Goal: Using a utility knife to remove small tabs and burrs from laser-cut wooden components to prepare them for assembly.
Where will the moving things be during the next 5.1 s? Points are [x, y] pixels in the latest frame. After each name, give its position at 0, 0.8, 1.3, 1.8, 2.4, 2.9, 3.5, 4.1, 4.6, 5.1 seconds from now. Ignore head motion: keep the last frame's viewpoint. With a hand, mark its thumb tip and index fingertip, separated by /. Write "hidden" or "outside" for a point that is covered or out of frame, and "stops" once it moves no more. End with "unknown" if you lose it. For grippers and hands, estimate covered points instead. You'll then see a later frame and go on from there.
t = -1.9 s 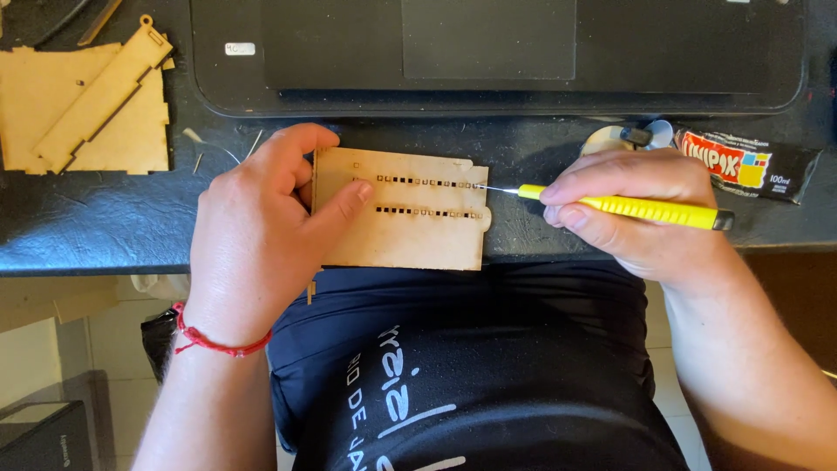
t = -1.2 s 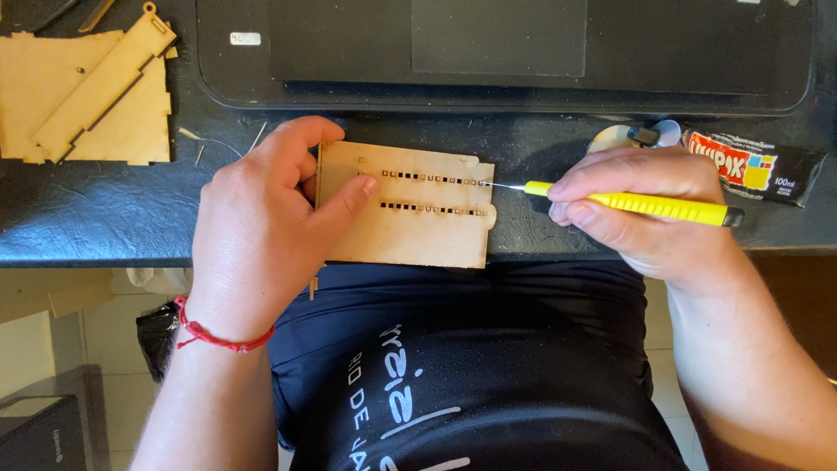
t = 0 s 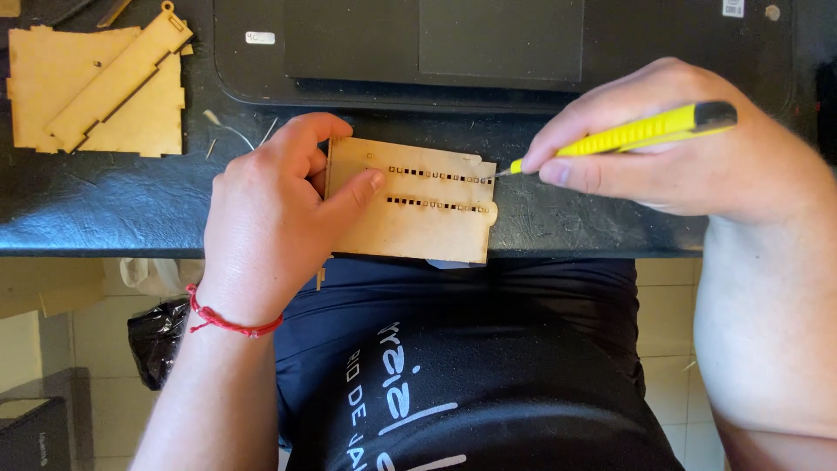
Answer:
yellow utility knife: [615, 140] [590, 250] [614, 227] [588, 238] [582, 235] [572, 231] [566, 233] [552, 233] [548, 232] [572, 156]
right hand: [550, 179]/[530, 167] [545, 239]/[542, 219] [573, 216]/[565, 197] [550, 225]/[540, 211] [540, 221]/[530, 207] [530, 222]/[520, 208] [525, 220]/[516, 208] [511, 227]/[501, 212] [506, 227]/[498, 209] [532, 184]/[513, 161]

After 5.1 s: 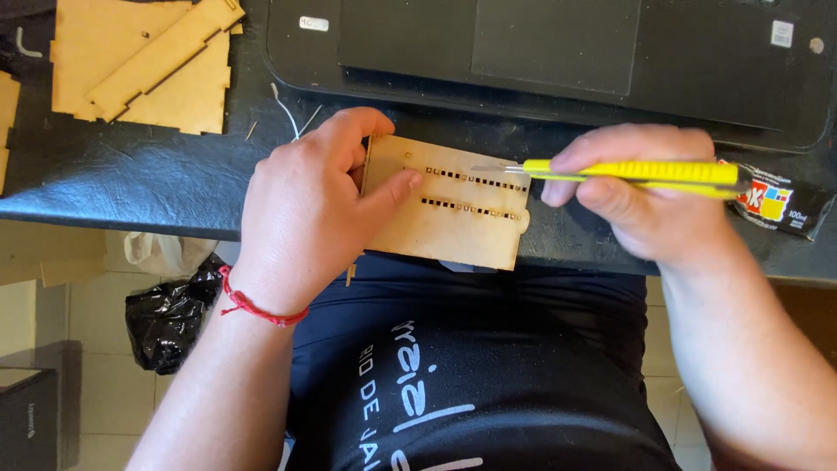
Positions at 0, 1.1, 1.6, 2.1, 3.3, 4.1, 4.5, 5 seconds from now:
yellow utility knife: [619, 171] [611, 162] [611, 162] [606, 171] [594, 196] [578, 196] [560, 201] [550, 211]
right hand: [575, 196]/[555, 171] [561, 188]/[550, 170] [562, 190]/[553, 171] [559, 198]/[551, 183] [545, 211]/[537, 194] [527, 200]/[518, 179] [510, 206]/[501, 192] [506, 213]/[496, 199]

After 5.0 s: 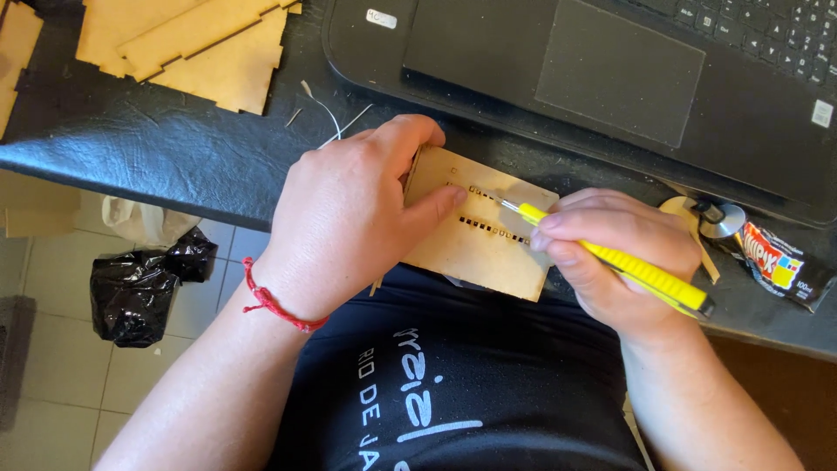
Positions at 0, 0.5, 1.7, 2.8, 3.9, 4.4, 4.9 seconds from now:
yellow utility knife: [603, 253] [600, 256] [633, 306] [643, 307] [672, 313] [666, 316] [691, 310]
right hand: [557, 247]/[545, 230] [550, 245]/[544, 229] [597, 294]/[582, 277] [595, 290]/[584, 274] [624, 295]/[609, 278] [620, 298]/[606, 283] [653, 303]/[633, 279]

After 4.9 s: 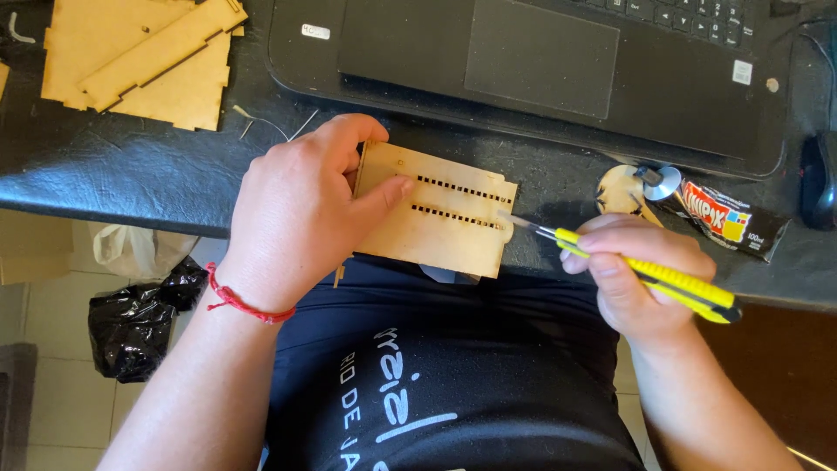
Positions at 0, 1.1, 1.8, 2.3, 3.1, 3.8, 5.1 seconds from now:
yellow utility knife: [628, 264] [616, 287] [624, 277] [633, 237] [632, 237] [633, 235] [638, 248]
right hand: [593, 262]/[577, 244] [574, 270]/[568, 260] [580, 269]/[571, 257] [591, 258]/[579, 238] [585, 255]/[576, 233] [586, 249]/[578, 233] [595, 259]/[586, 242]

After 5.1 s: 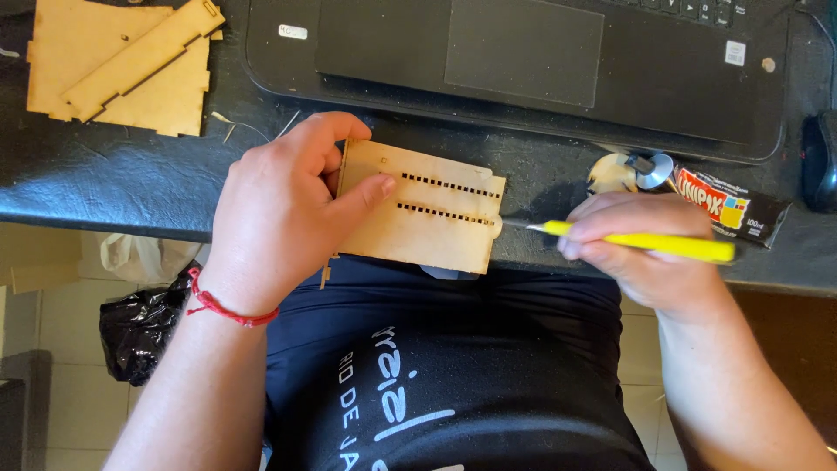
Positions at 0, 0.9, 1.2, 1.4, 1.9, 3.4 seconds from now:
yellow utility knife: [625, 239] [794, 308] [804, 297] [800, 279] [835, 291] [813, 325]
wooden panel with two rows of square holes: [418, 207] [418, 203] [412, 202] [413, 200] [413, 201] [329, 123]
left hand: [383, 181]/[362, 143] [340, 149]/[355, 137] [330, 141]/[353, 132] [330, 142]/[354, 132] [329, 151]/[347, 131] [232, 116]/[249, 95]
right hand: [583, 251]/[574, 234] [570, 267]/[553, 244] [591, 266]/[570, 232] [603, 260]/[581, 221] [622, 253]/[614, 219] [658, 240]/[605, 241]

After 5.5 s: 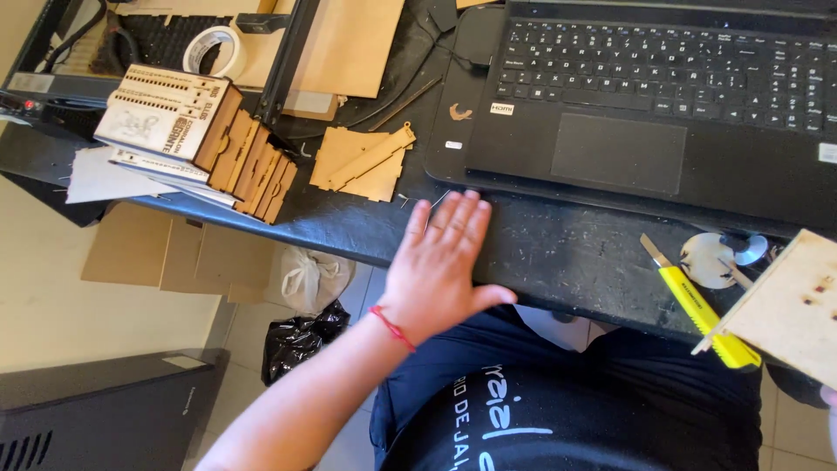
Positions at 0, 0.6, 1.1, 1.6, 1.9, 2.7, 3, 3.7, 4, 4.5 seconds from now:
wooden panel with two rows of square holes: hidden hidden [764, 326] [657, 302] [644, 307] [583, 298] [516, 253] [474, 219] stops
left hand: [521, 304]/[487, 203] [456, 319]/[432, 254] [495, 298]/[469, 230] [566, 303]/[572, 265] [557, 293]/[558, 280] [535, 254]/[516, 275] [467, 218]/[450, 242] [429, 204]/[421, 223] stops

